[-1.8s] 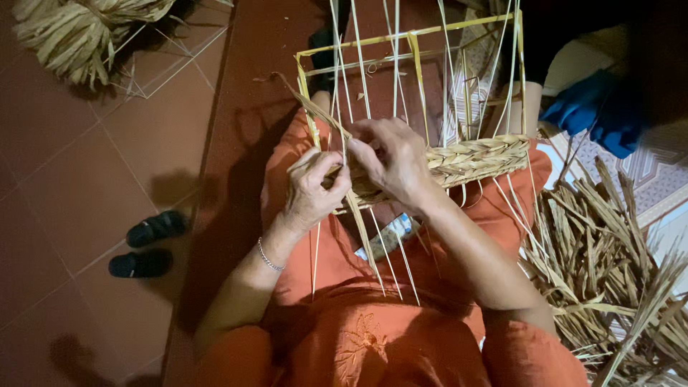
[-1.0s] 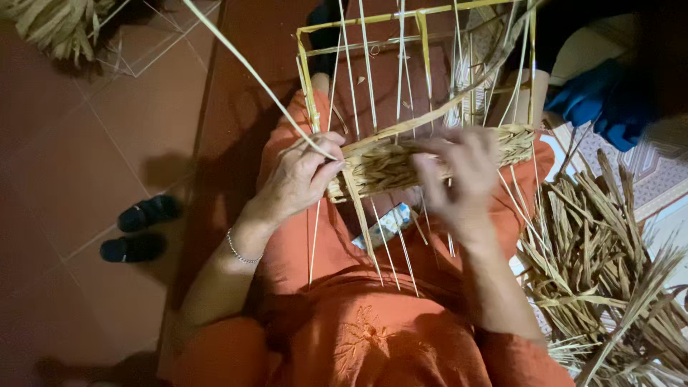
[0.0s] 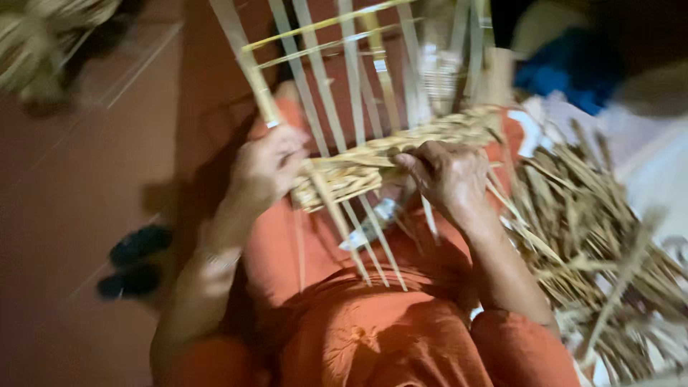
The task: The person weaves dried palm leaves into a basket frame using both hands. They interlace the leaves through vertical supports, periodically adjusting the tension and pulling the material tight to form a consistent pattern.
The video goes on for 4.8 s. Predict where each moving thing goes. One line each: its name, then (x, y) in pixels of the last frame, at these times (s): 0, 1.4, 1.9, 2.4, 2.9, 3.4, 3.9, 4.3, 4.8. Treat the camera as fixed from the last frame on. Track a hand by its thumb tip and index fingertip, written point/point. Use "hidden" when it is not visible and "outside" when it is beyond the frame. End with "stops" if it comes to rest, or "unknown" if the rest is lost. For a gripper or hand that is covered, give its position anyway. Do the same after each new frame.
partly woven basket on yellow frame: (382, 102) hidden hidden (357, 107) (382, 98) (397, 117) (397, 111) (385, 109) (385, 113)
blue cloth: (568, 71) (568, 71) (568, 71) (582, 84) (594, 95) stops
dried palm leaf strip: (414, 142) hidden hidden hidden hidden (459, 174) (435, 159) (417, 154) (441, 154)
right hand: (399, 158)/(417, 155) outside outside unknown

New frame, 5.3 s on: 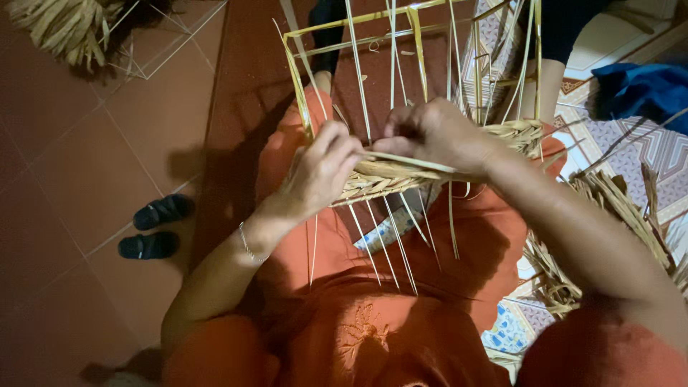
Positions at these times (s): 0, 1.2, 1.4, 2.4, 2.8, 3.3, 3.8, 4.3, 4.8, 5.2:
partly woven basket on yellow frame: (419, 99) (402, 79) (415, 87) (417, 94) (411, 95) (414, 97) (411, 102) stops
long dried palm leaf strip: hidden hidden (649, 199) (526, 102) (521, 102) (525, 98) (536, 120) (532, 125) (513, 119) (550, 83)
left hand: (355, 157)/(355, 151) (341, 135)/(336, 112) (346, 138)/(346, 122) (349, 146)/(344, 133) (342, 127)/(346, 119) (358, 169)/(357, 145) (370, 140)/(370, 135) (358, 142)/(351, 137) (357, 122)/(362, 100) (376, 168)/(360, 155)
right hand: (383, 150)/(392, 143) (599, 172)/(608, 167) (605, 138)/(614, 138) (379, 147)/(386, 140) (404, 170)/(402, 149) (411, 138)/(409, 123) (415, 130)/(408, 130) (394, 155)/(399, 141) (437, 163)/(431, 149) (430, 131)/(425, 112)

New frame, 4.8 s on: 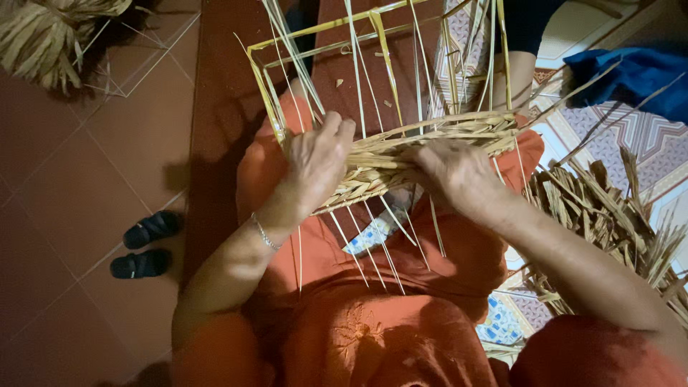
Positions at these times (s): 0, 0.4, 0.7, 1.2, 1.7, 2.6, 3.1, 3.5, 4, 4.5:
long dried palm leaf strip: (489, 120) (519, 84) (542, 89) (531, 108) (530, 108) (519, 122) (513, 125) (511, 132) (503, 122) hidden
left hand: (341, 129)/(344, 108) (361, 173)/(345, 161) (378, 160)/(360, 158) (367, 151)/(362, 142) (365, 129)/(357, 97) (380, 151)/(376, 146) (379, 144)/(376, 138) (370, 126)/(369, 113) (374, 131)/(392, 118) (378, 137)/(385, 128)
right hand: (419, 166)/(413, 152) (408, 134)/(401, 116) (414, 130)/(411, 127) (389, 137)/(417, 123) (413, 153)/(430, 130) (421, 131)/(426, 114) (396, 137)/(413, 124) (408, 144)/(419, 140) (433, 162)/(432, 149) (467, 94)/(470, 95)

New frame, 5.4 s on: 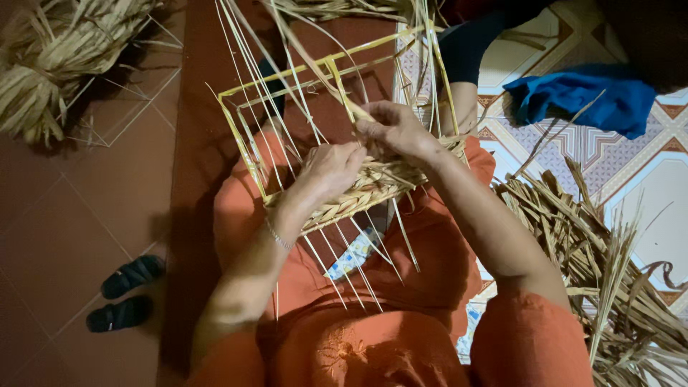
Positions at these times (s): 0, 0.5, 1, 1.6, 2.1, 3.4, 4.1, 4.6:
partly woven basket on yellow frame: (346, 131) (344, 135) (346, 143) (353, 145) (363, 141) (359, 142) stops
left hand: (359, 151)/(353, 164) (262, 183)/(258, 174) (245, 165)/(237, 147) (259, 165)/(250, 149) (343, 166)/(344, 162) (380, 190)/(374, 176) (371, 164)/(369, 168) (372, 161)/(372, 149)
right hand: (360, 124)/(359, 115) (407, 132)/(402, 135) (413, 149)/(405, 156) (447, 199)/(435, 195) (466, 195)/(470, 189) (396, 181)/(400, 171) (389, 188)/(408, 186) (400, 207)/(419, 201)

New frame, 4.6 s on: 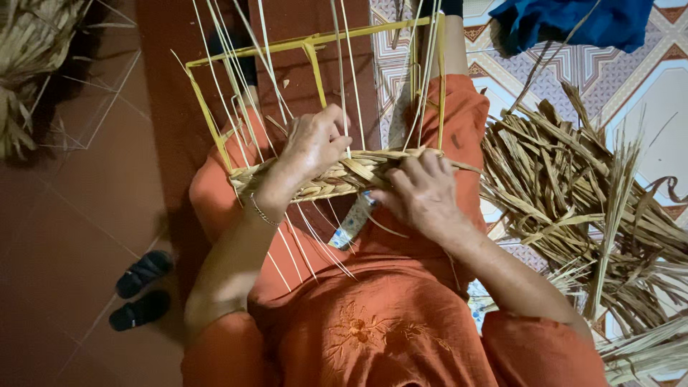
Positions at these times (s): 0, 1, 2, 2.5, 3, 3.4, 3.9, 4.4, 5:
long tan palm leaf strip: hidden hidden hidden hidden hidden hidden hidden (595, 151) (505, 160)
left hand: (344, 137)/(343, 124) (368, 148)/(370, 146) (363, 145)/(378, 131) (378, 165)/(382, 152) (382, 150)/(388, 136) (376, 146)/(376, 146) (383, 145)/(385, 137) (375, 150)/(376, 137) (368, 162)/(368, 162)
right hand: (380, 183)/(399, 174) (416, 139)/(422, 134) (418, 164)/(416, 154) (409, 151)/(407, 138) (414, 148)/(419, 145) (411, 149)/(439, 148) (503, 163)/(502, 169) (538, 114)/(545, 112) (398, 154)/(419, 150)

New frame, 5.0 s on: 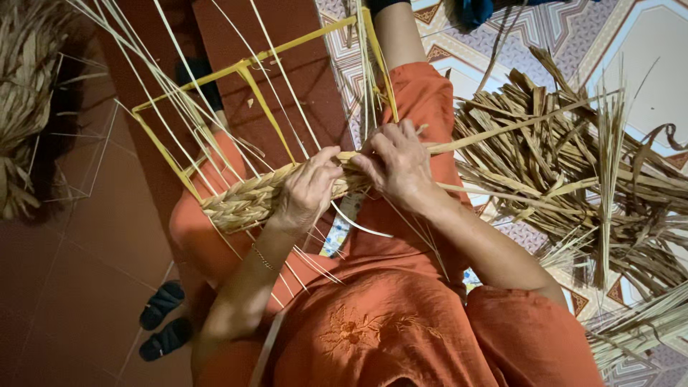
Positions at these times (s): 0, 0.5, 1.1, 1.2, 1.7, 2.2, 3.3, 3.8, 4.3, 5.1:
partly woven basket on yellow frame: (274, 129) (271, 135) (267, 134) stops
long tan palm leaf strip: (462, 142) (464, 138) (497, 118) (493, 108) (473, 94) (487, 135) (477, 127) (513, 81) (533, 93) (497, 126)
left hand: (333, 169)/(331, 170) (338, 146)/(332, 131) (343, 162)/(357, 146) (345, 172)/(355, 154) (351, 153)/(353, 148) (345, 140)/(344, 140) (357, 143)/(365, 128) (372, 157)/(375, 142) (379, 146)/(368, 144) (362, 131)/(345, 101)
right hand: (355, 158)/(373, 150) (370, 169)/(371, 156) (398, 144)/(391, 137) (381, 151)/(375, 139) (390, 136)/(397, 128) (393, 150)/(406, 148) (435, 159)/(443, 157) (391, 128)/(406, 115) (422, 123)/(437, 114) (405, 152)/(425, 132)

